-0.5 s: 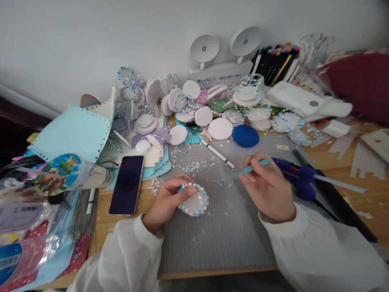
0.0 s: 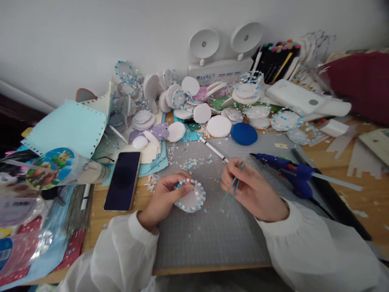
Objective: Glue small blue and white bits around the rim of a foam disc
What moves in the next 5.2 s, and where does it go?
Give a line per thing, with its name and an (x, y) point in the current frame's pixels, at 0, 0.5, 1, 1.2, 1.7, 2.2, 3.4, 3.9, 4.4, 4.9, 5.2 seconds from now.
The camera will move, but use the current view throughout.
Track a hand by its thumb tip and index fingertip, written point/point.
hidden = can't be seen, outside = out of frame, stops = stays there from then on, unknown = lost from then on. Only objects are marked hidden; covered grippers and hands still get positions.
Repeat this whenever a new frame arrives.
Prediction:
white foam disc with blue and white decorated rim: (190, 195) (193, 196) (195, 201) (195, 203) (194, 204) (195, 203) (193, 193) (201, 210) (211, 233) (205, 211) (202, 202)
teal tweezers: (234, 182) (237, 185) (231, 199) (229, 202) (226, 197) (236, 189) (234, 202) (227, 193) (229, 198) (233, 194) (233, 193)
left hand: (193, 187)/(193, 188) (195, 187)/(195, 190) (200, 196)/(197, 196) (201, 200)/(199, 198) (202, 203)/(200, 200) (197, 197)/(198, 198) (178, 169)/(192, 172) (167, 164)/(183, 161) (161, 163)/(177, 159) (178, 181)/(185, 161) (202, 236)/(206, 179)
right hand: (230, 167)/(234, 174) (232, 165)/(239, 191) (209, 202)/(206, 196) (207, 203)/(205, 199) (205, 198)/(207, 203) (214, 187)/(212, 189) (213, 168)/(206, 182) (201, 194)/(207, 199) (207, 211)/(210, 213) (207, 193)/(212, 199) (209, 185)/(213, 194)

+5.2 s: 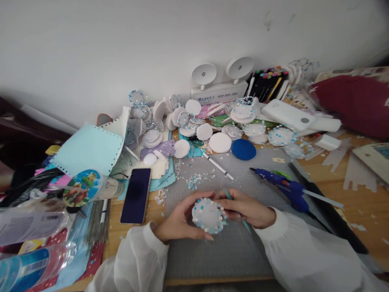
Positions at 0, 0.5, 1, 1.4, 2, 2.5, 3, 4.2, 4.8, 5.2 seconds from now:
white foam disc with blue and white decorated rim: (209, 216) (206, 209) (205, 211) (207, 217) (205, 210) (206, 216) (208, 217) (212, 224) (216, 232) (217, 240)
teal tweezers: (236, 208) (239, 203) (228, 189) (238, 179) (235, 192) (230, 195) (226, 196) (220, 191) (229, 184) (226, 189)
left hand: (210, 248)/(211, 195) (208, 232)/(202, 187) (207, 234)/(205, 193) (208, 240)/(207, 202) (207, 226)/(202, 199) (209, 234)/(206, 198) (211, 235)/(203, 203) (212, 245)/(213, 208) (218, 258)/(221, 216) (203, 216)/(206, 207)
right hand: (214, 201)/(218, 208) (227, 176)/(223, 193) (231, 175)/(227, 187) (230, 180)/(229, 178) (223, 183)/(221, 185) (217, 190)/(217, 190) (216, 193)/(215, 188) (212, 188)/(212, 189) (220, 182)/(222, 183) (222, 188)/(226, 189)

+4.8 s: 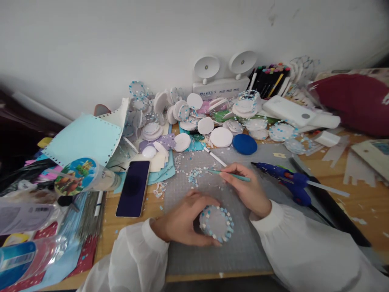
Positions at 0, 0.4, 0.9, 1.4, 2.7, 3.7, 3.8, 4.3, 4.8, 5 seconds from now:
white foam disc with blue and white decorated rim: (216, 224) (218, 233) stops
teal tweezers: (231, 175) (227, 180) (222, 186) (221, 185) (223, 186) (222, 184) (223, 184) (224, 186) stops
left hand: (219, 249)/(223, 207) (204, 205)/(207, 198) (199, 189)/(199, 190) (194, 183)/(196, 184) (200, 190)/(202, 188) (202, 191)/(202, 195) stops
right hand: (221, 174)/(223, 175) (224, 179)/(228, 180) (217, 186)/(221, 188) (219, 184)/(221, 185) (220, 185)/(223, 187) (221, 183)/(224, 185) (221, 182)/(225, 185) (222, 184)/(224, 187) stops

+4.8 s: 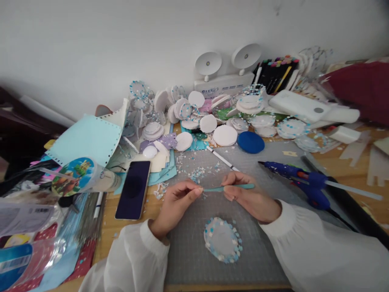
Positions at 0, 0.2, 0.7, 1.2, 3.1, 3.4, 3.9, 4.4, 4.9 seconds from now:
teal tweezers: (227, 188) (229, 188) (228, 188) (227, 189) (187, 216) (189, 220) (193, 219) (194, 220) (196, 218)
blue hot glue gun: (301, 178) (301, 178) (301, 178) (301, 178) (294, 173) (299, 153) (231, 165) (296, 142) (231, 174)
left hand: (201, 189)/(201, 195) (202, 190)/(202, 196) (204, 193)/(204, 196) (204, 192)/(202, 197) (199, 192)/(193, 210) (203, 197)/(195, 215) (211, 205)/(195, 220) stops
right hand: (225, 187)/(228, 188) (226, 187)/(228, 189) (224, 187)/(228, 190) (225, 188)/(228, 190) (289, 182)/(294, 174) (288, 161)/(283, 164) (222, 173)/(224, 182) (276, 142)/(257, 160) (216, 194)/(221, 186)

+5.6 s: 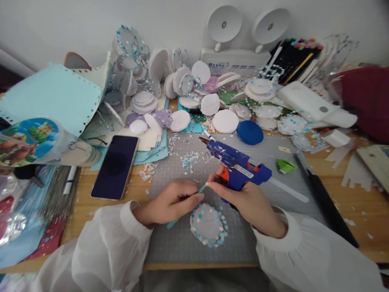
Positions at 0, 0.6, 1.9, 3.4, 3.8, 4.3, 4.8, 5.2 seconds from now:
teal tweezers: (187, 205) (187, 207) (181, 203) (180, 203) (180, 202) (178, 202) (179, 203) (219, 263)
blue hot glue gun: (236, 163) (235, 165) (251, 174) (245, 188) (246, 187) (294, 179) (298, 181) (298, 181)
small white decorative bit: (207, 184) hidden (197, 174) (197, 175) (198, 175) hidden hidden hidden
left hand: (204, 196)/(187, 211) (204, 194)/(188, 211) (198, 185)/(184, 207) (197, 185)/(184, 205) (196, 186)/(184, 206) (192, 180)/(186, 200) (188, 179)/(190, 199) (206, 204)/(209, 218)
right hand: (209, 182)/(215, 177) (213, 182)/(214, 178) (224, 188)/(229, 189) (226, 197)/(230, 201) (228, 194)/(231, 198) (275, 180)/(279, 182) unknown

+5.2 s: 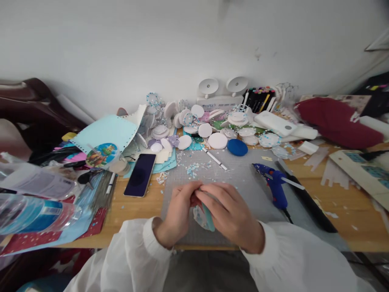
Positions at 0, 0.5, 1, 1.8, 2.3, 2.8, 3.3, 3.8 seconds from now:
white foam disc with blue and white decorated rim: (202, 216) (202, 216) (206, 190) (208, 198) stops
teal tweezers: (206, 211) (238, 168) (228, 163) (222, 169) stops
small white decorative bit: hidden hidden (212, 172) (208, 182) stops
left hand: (199, 181)/(202, 191) (209, 210)/(208, 185) (212, 205)/(210, 179) (210, 210)/(214, 185) stops
right hand: (208, 203)/(196, 194) (224, 168)/(222, 167) (228, 160)/(226, 164) (219, 168)/(218, 172) stops

